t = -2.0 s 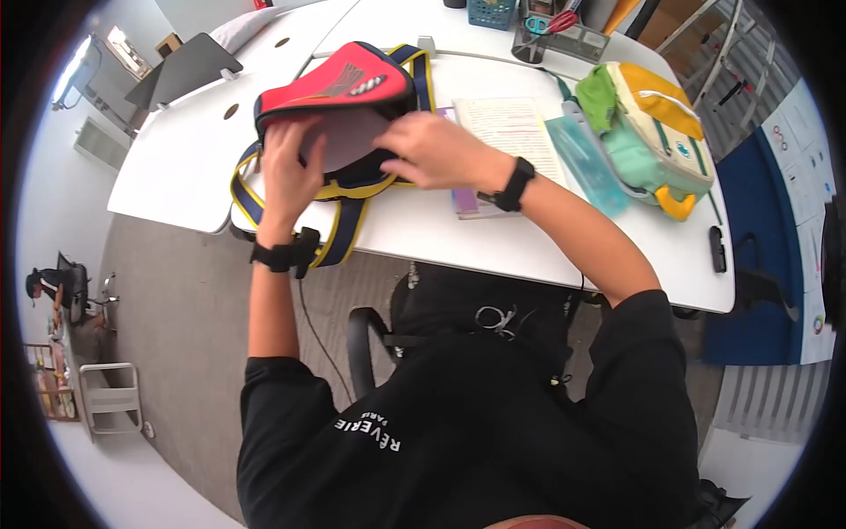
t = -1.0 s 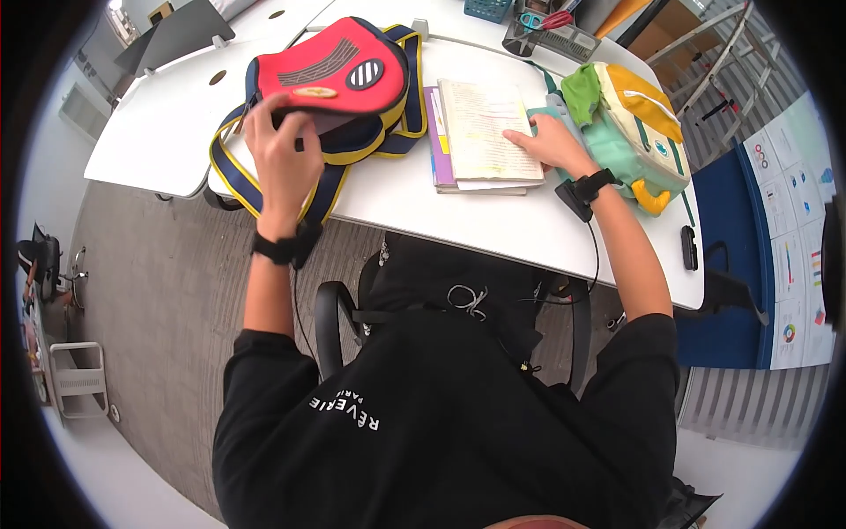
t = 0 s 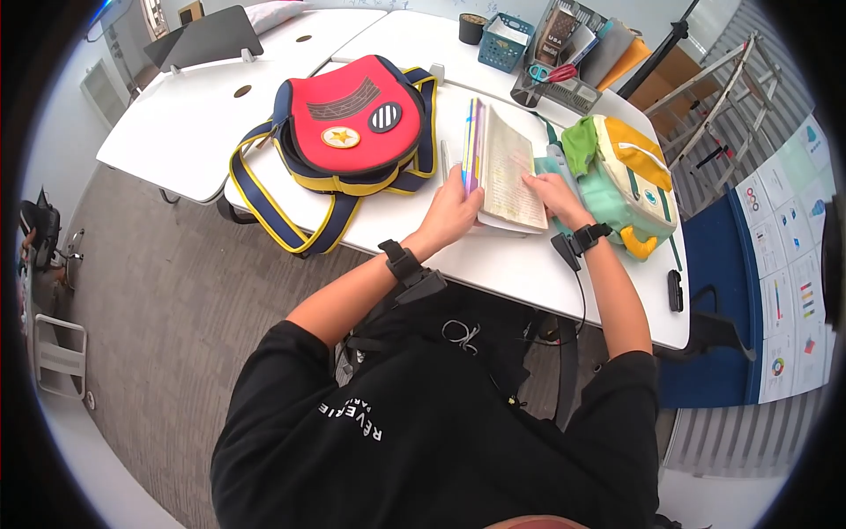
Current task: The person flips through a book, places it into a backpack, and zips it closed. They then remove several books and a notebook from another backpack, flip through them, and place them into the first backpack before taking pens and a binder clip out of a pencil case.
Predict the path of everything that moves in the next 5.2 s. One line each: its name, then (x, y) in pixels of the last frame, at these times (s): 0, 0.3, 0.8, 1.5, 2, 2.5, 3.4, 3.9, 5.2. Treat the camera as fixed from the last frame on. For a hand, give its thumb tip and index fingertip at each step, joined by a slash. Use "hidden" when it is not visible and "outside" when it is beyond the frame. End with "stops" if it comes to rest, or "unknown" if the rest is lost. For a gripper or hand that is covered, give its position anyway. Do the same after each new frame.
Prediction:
red and navy backpack: (353, 124) (353, 124) (353, 124) (353, 124) (353, 124) (353, 124) (396, 75) (364, 110) (381, 119)
purple-covered books: (473, 148) (480, 141) (481, 134) (458, 107) (440, 98) (485, 131) (381, 148) (343, 124) (377, 146)
stack of handwritten notebooks: (513, 169) (524, 166) (521, 164) (529, 172) (521, 201) stops
left hand: (483, 187)/(475, 175) (478, 189)/(469, 159) (469, 183)/(458, 146) (432, 151)/(413, 122) (397, 149)/(388, 127) (436, 166)/(430, 141) (361, 42)/(358, 43) (342, 59)/(346, 56) (360, 121)/(364, 113)
right hand: (524, 175)/(525, 192) (539, 170)/(533, 177) (533, 167)/(521, 164) (537, 172)/(530, 167) (520, 162)/(540, 158) (515, 138)/(505, 129) (409, 125)/(400, 133) (360, 87)/(354, 81) (444, 130)/(439, 122)

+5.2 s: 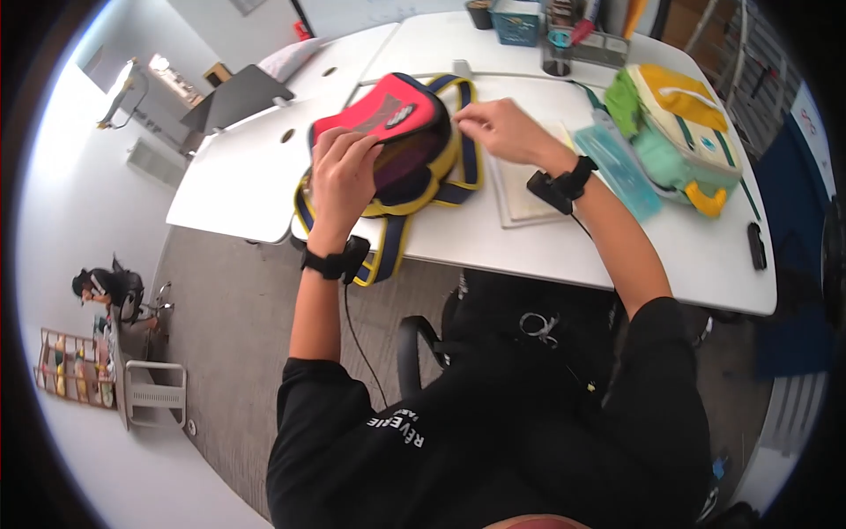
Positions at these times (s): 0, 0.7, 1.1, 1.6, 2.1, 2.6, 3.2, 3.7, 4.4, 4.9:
red and navy backpack: (390, 143) (420, 149) (420, 149) (420, 149) (420, 149) (420, 149) (420, 149) (420, 149) (420, 149) (390, 146)
stack of handwritten notebooks: (529, 183) (543, 172) (556, 117) (553, 139) (552, 136) (561, 142) (540, 129) (535, 128) (559, 128) (507, 158)
left hand: (378, 148)/(378, 139) (520, 185)/(521, 176) (523, 159)/(512, 136) (520, 149)/(492, 121) (524, 132)/(481, 94) (521, 111)/(525, 81) (512, 156)/(500, 134) (508, 166)/(498, 144) (479, 168)/(472, 139) (350, 114)/(345, 115)
right hand: (467, 129)/(461, 122) (555, 154)/(559, 137) (571, 123)/(562, 107) (566, 135)/(564, 111) (552, 141)/(553, 117) (549, 150)/(547, 125) (553, 156)/(547, 124) (554, 166)/(543, 144) (569, 142)/(557, 135) (536, 162)/(522, 158)

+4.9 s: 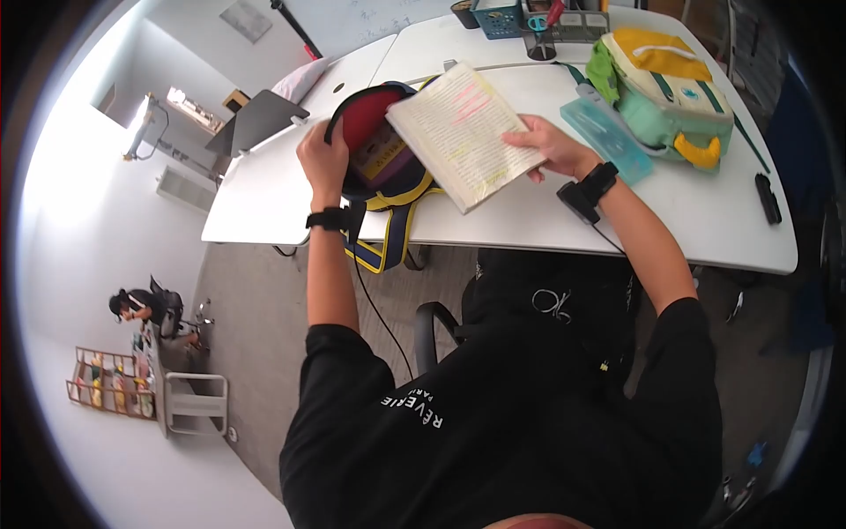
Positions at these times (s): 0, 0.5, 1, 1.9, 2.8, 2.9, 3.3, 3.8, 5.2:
red and navy backpack: (374, 143) (376, 143) (375, 144) (407, 142) (375, 144) (373, 143) (365, 140) (371, 146) (374, 145)
stack of handwritten notebooks: (465, 135) (380, 151) (382, 154) hidden (342, 159) (342, 159) (342, 159) hidden hidden
translucent teal pencil case: (607, 140) (607, 140) (607, 140) (598, 133) (451, 161) (420, 153) (398, 133) hidden hidden
left hand: (339, 122)/(336, 123) (341, 117)/(342, 108) (349, 130)/(347, 122) (368, 178)/(365, 157) (332, 126)/(328, 121) (329, 125)/(326, 120) (335, 141)/(335, 128) (349, 199)/(342, 173) (366, 208)/(366, 209)
right hand: (503, 136)/(494, 136) (389, 130)/(391, 135) (402, 133)/(402, 127) (604, 159)/(610, 137) (465, 166)/(446, 142) (433, 163)/(416, 140) (401, 159)/(402, 132) (430, 145)/(417, 138) (406, 183)/(390, 155)

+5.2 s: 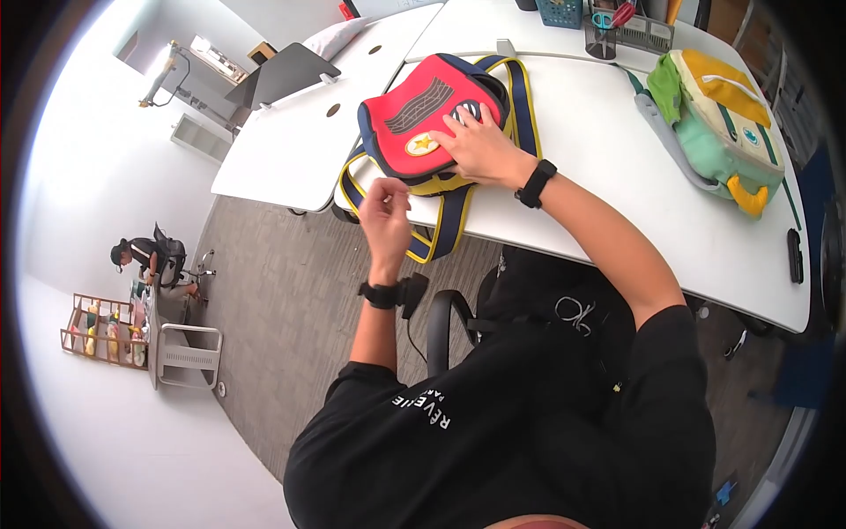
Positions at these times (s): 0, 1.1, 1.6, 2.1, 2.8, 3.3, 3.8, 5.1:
red and navy backpack: (426, 119) (435, 120) (431, 123) (431, 124) (412, 92) (410, 76) (373, 100) (386, 96)
left hand: (404, 187)/(405, 189) (411, 181)/(413, 168) (393, 177)/(397, 167) (414, 190)/(405, 160) (393, 131)/(393, 110) (419, 108)/(406, 97) (362, 137)/(354, 126) (574, 127)/(577, 110)
right hand: (450, 165)/(436, 131) (462, 177)/(468, 172) (496, 84)/(501, 80) (471, 61)/(476, 55) (525, 129)/(516, 98) (524, 133)/(520, 111) (529, 132)/(524, 113) (710, 11)/(710, 8)

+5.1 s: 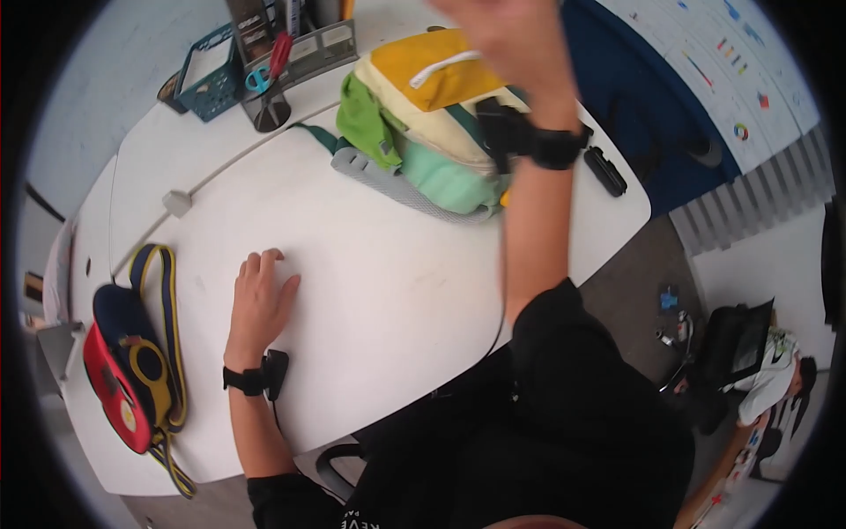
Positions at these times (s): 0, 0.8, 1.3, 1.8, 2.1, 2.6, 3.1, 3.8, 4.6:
green, cream and yellow backpack: (430, 119) (345, 185) (287, 215) (307, 201) (299, 205) (287, 214) (277, 217) (290, 214) (284, 218)
left hand: (288, 279)/(278, 256) (230, 250)/(205, 217) (220, 218)/(185, 171) (321, 111)/(313, 105) (296, 118)/(292, 110) (187, 195)/(186, 188) (195, 174)/(195, 161) (212, 193)/(232, 175) (138, 185)/(145, 163)
right hand: outside (383, 144)/(370, 105) (306, 85)/(301, 72) (351, 94)/(340, 72) (309, 136)/(301, 112) (319, 121)/(327, 115) (273, 132)/(275, 127) (279, 140)/(267, 143) (257, 154)/(244, 157)

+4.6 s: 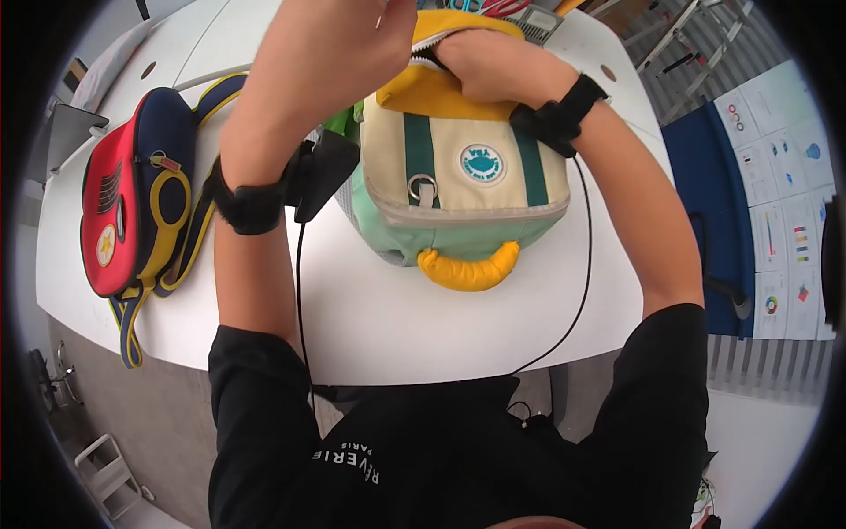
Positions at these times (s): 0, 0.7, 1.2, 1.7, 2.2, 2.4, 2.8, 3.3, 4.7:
bunch of yellow and black pens: hidden (591, 39) (572, 60) (295, 117) (285, 200) (283, 214) stops
left hand: outside (449, 19)/(458, 8) (572, 124)/(547, 99) (287, 147)/(274, 147) (291, 235)/(250, 194) (312, 178)/(293, 145) (422, 94)/(412, 68) (368, 170)/(368, 131) (421, 186)/(399, 137)
right hand: (468, 73)/(448, 64) (596, 17)/(590, 2) (576, 57)/(561, 29) (579, 84)/(571, 40) (549, 80)/(538, 54) (543, 77)/(529, 52) (546, 85)/(527, 73) (609, 98)/(600, 84) (562, 138)/(544, 125)

